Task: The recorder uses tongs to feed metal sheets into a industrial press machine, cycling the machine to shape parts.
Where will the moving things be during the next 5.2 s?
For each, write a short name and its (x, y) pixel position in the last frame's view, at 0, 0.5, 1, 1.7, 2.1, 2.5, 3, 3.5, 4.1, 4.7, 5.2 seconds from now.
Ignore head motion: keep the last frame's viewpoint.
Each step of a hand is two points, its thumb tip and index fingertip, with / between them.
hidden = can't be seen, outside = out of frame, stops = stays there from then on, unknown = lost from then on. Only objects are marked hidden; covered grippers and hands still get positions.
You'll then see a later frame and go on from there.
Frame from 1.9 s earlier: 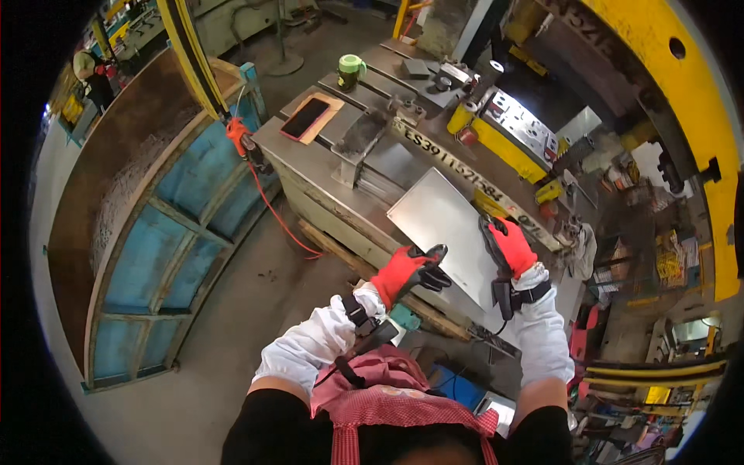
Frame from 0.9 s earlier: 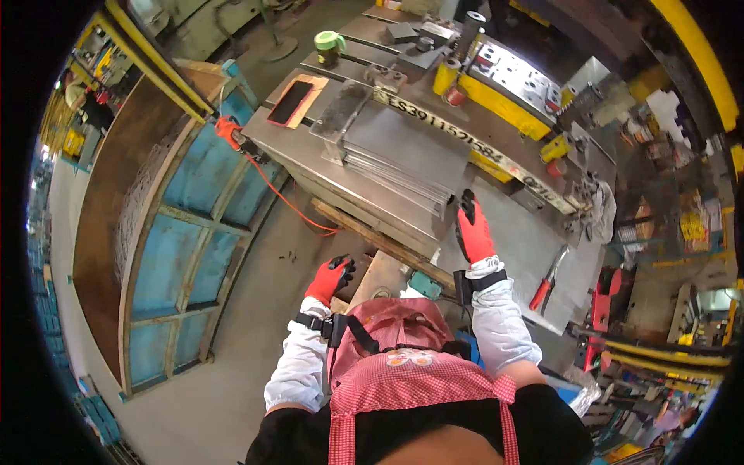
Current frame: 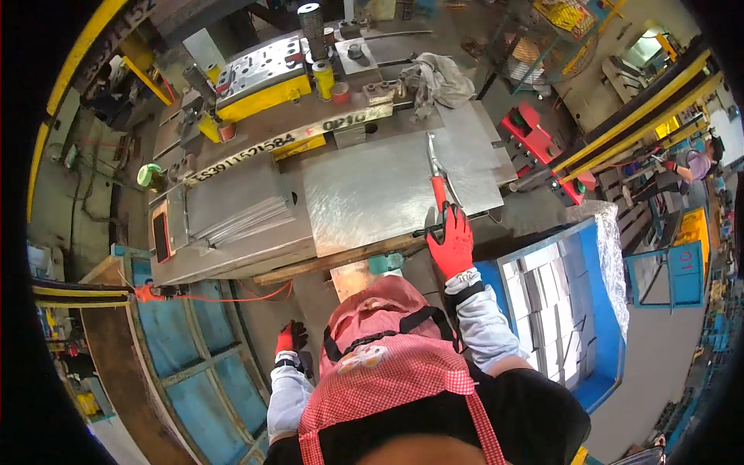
rectangular metal sheet: (232, 198) (232, 198) (232, 198) (232, 198) (232, 198) (232, 198) (232, 198) (232, 198) (237, 160) (268, 94) (268, 93)
red-handled metal tongs: (437, 178) (434, 163) (433, 197) (435, 196) (408, 196) (406, 198) (354, 175) (278, 165) (321, 191) (289, 144) (280, 144)
left hand: (289, 320)/(302, 324) (297, 347)/(309, 349) (300, 359)/(314, 361) (301, 350)/(312, 352) (318, 364)/(329, 364) (317, 351)/(328, 353) (284, 315)/(292, 313) (253, 272)/(263, 260) (247, 201)/(242, 178) (247, 108)/(256, 100) (254, 130)/(264, 123)
right hand: (427, 234)/(447, 205) (429, 192)/(443, 168) (429, 221)/(435, 204) (437, 234)/(433, 231) (413, 221)/(413, 219) (414, 224)/(412, 216) (374, 211)/(366, 197) (303, 184)/(306, 174) (357, 230)/(349, 213) (315, 186)/(313, 170) (308, 181)/(307, 172)

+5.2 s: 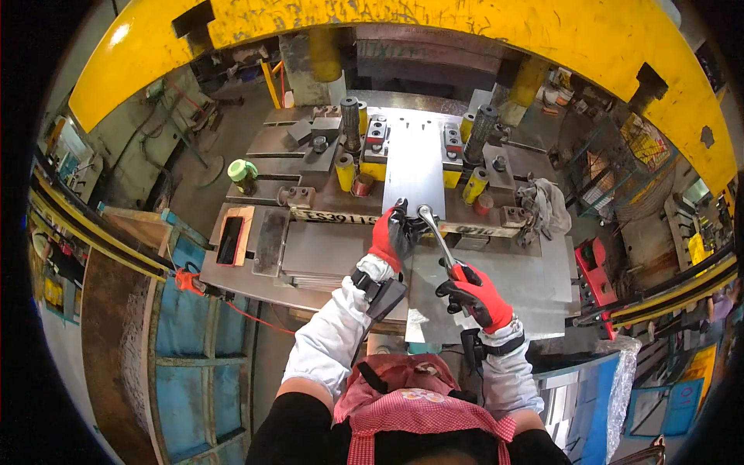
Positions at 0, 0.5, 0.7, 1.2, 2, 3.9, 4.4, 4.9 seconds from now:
red-handled metal tongs: (443, 244) (484, 269) (520, 293) (530, 290) (536, 294) (531, 286) (534, 288) (479, 216)
left hand: (398, 203)/(409, 199) (399, 195)/(410, 195) (398, 197)/(409, 198) (392, 196)/(403, 190) (386, 208)/(395, 197) (397, 196)/(393, 197) (392, 192)/(399, 187) (392, 197)/(404, 200)
right hand: (451, 286)/(447, 273) (481, 307)/(481, 285) (510, 313)/(510, 306) (521, 297)/(519, 298) (525, 298)/(522, 297) (518, 294)/(518, 295) (522, 296)/(522, 298) (480, 253)/(484, 228)

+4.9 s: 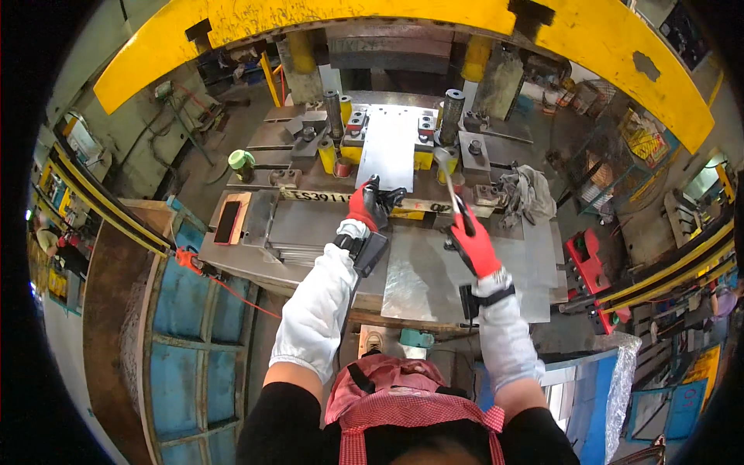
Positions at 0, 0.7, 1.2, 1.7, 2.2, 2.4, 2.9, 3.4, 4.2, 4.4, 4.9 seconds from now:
rectangular metal sheet: (388, 149) (390, 154) (391, 151) (396, 137) stops
red-handled metal tongs: (452, 192) (482, 242) (464, 270) (482, 286) (496, 290) (520, 295) (521, 288) stops
small stamped metal part: hidden (465, 201) (449, 247) (449, 247) (449, 247) (449, 247) (449, 247) (449, 247) (449, 247) (449, 247) hidden
left hand: (372, 176)/(385, 180) (371, 184)/(383, 183) (376, 185)/(385, 182) (379, 156)/(390, 161) (368, 169)/(377, 167) (362, 264)/(362, 254) (333, 300)/(328, 282) stops
right hand: (453, 227)/(458, 204) (481, 281)/(483, 257) (464, 289)/(460, 284) (473, 316)/(474, 312) (484, 319)/(486, 317) (503, 320)/(517, 308) (514, 311)/(535, 296) stops

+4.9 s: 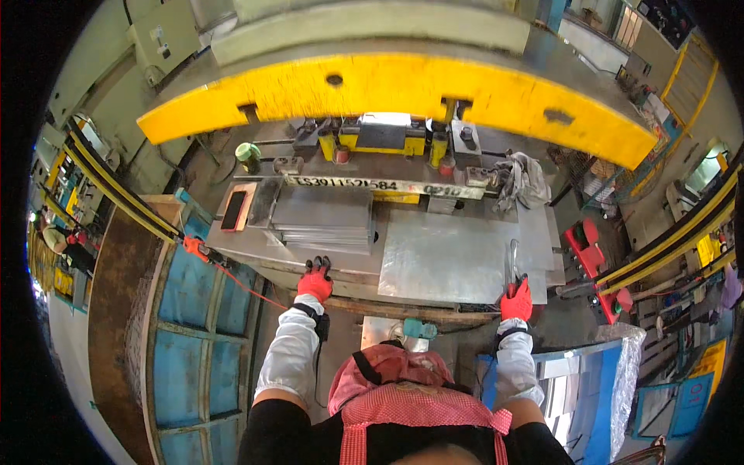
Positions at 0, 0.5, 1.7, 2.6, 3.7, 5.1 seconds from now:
red-handled metal tongs: (513, 267) (513, 266) (513, 267) (514, 265) (519, 270) (456, 245)
right hand: (509, 288)/(528, 274) (508, 289)/(528, 275) (506, 290)/(527, 275) (508, 289)/(527, 275) (513, 293)/(532, 280) (454, 270)/(456, 260)

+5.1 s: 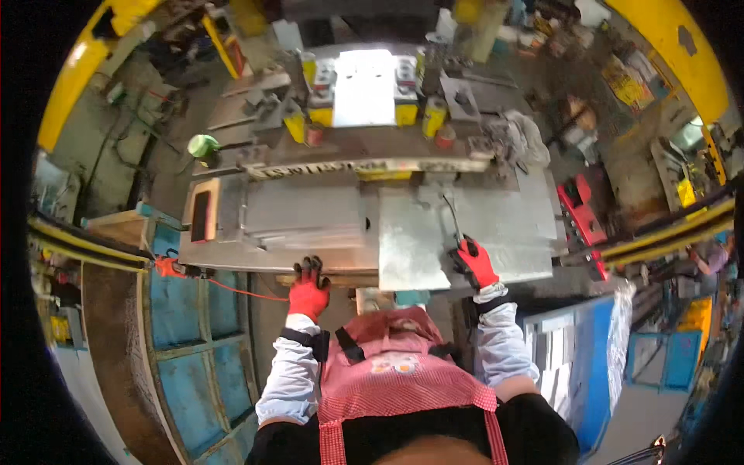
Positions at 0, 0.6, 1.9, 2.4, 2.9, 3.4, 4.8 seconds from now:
rectangular metal sheet: (364, 88) (361, 89) (363, 110) stops
red-handled metal tongs: (456, 223) (460, 239) (394, 113) (445, 136) (501, 231) (498, 231) (505, 227)
left hand: (325, 282)/(313, 260) (363, 128)/(364, 122) (345, 155)/(369, 152) (342, 149)/(364, 142) (314, 190)/(332, 181) (287, 280)/(273, 267) (299, 277)/(283, 262)
right hand: (456, 253)/(456, 239) (455, 275)/(456, 256) (401, 128)/(399, 127) (436, 169)/(443, 148) (489, 248)/(489, 250) (491, 240)/(490, 241) (490, 243)/(498, 236)

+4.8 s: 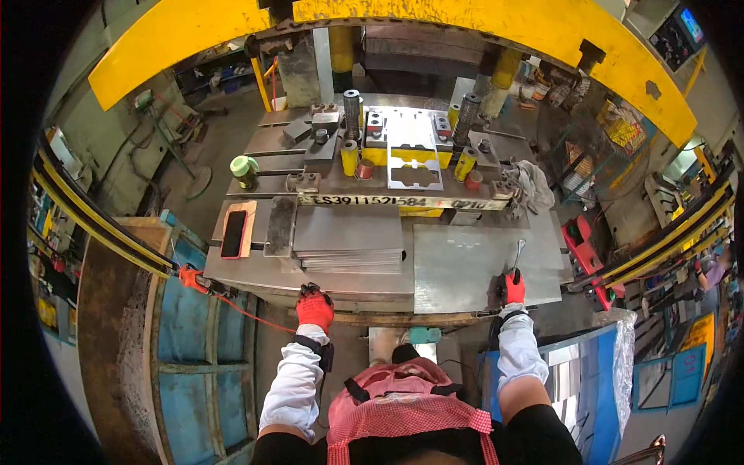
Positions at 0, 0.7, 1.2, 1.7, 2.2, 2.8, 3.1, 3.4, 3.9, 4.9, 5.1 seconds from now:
rectangular metal sheet: (413, 149) (413, 149) (413, 149) (409, 153) (411, 149) (418, 157) (419, 158) (344, 225) (138, 363) hidden hidden
red-handled metal tongs: (516, 262) (511, 259) (515, 259) (512, 259) (453, 214) (457, 233) (480, 258) (482, 272) (469, 244) (416, 215) (416, 199)
small stamped metal part: hidden hidden hidden hidden (395, 194) (438, 201) (464, 236) hidden hidden hidden hidden
left hand: (328, 302)/(313, 287) (324, 301)/(308, 286) (329, 299)/(315, 289) (394, 193)/(405, 193) (393, 197)/(401, 194) (380, 189)/(399, 182) (391, 212)/(397, 204) (325, 305)/(329, 289) (164, 417)/(165, 405) (361, 318)/(356, 311) (365, 284)/(371, 274)
right hand: (503, 276)/(509, 270) (499, 274)/(505, 268) (504, 274)/(506, 273) (501, 274)/(504, 272) (448, 247)/(456, 223) (462, 269)/(463, 245) (482, 282)/(484, 266) (478, 277)/(474, 265) (470, 268)/(470, 256) (431, 238)/(427, 228) (436, 230)/(433, 222)

